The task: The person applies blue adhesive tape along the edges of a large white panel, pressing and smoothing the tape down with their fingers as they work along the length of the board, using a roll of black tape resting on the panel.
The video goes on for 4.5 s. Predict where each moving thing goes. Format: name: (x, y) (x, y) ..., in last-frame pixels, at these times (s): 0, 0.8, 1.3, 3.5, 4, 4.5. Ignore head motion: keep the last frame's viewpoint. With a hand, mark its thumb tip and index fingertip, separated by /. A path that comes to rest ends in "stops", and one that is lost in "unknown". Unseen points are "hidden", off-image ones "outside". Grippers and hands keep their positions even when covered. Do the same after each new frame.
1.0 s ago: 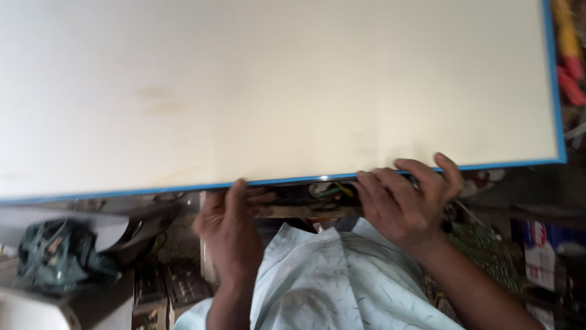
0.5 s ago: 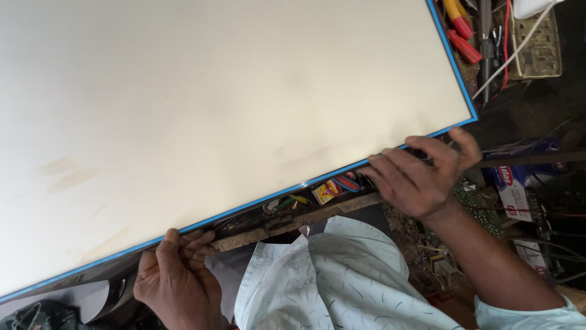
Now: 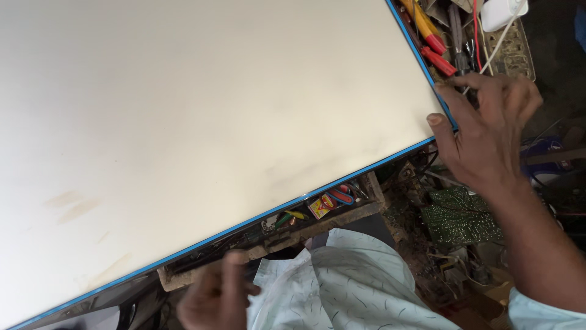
left hand: (235, 248)/(240, 257) (364, 187)/(372, 152) (367, 181)/(373, 153) unknown
right hand: (434, 120)/(444, 98) (414, 102)/(429, 69) (396, 55)/(409, 28) unknown

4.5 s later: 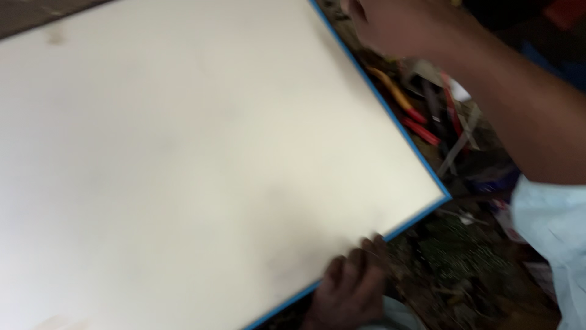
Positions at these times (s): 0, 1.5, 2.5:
left hand: (368, 265)/(374, 239) (367, 259)/(370, 231) (366, 232)/(375, 213)

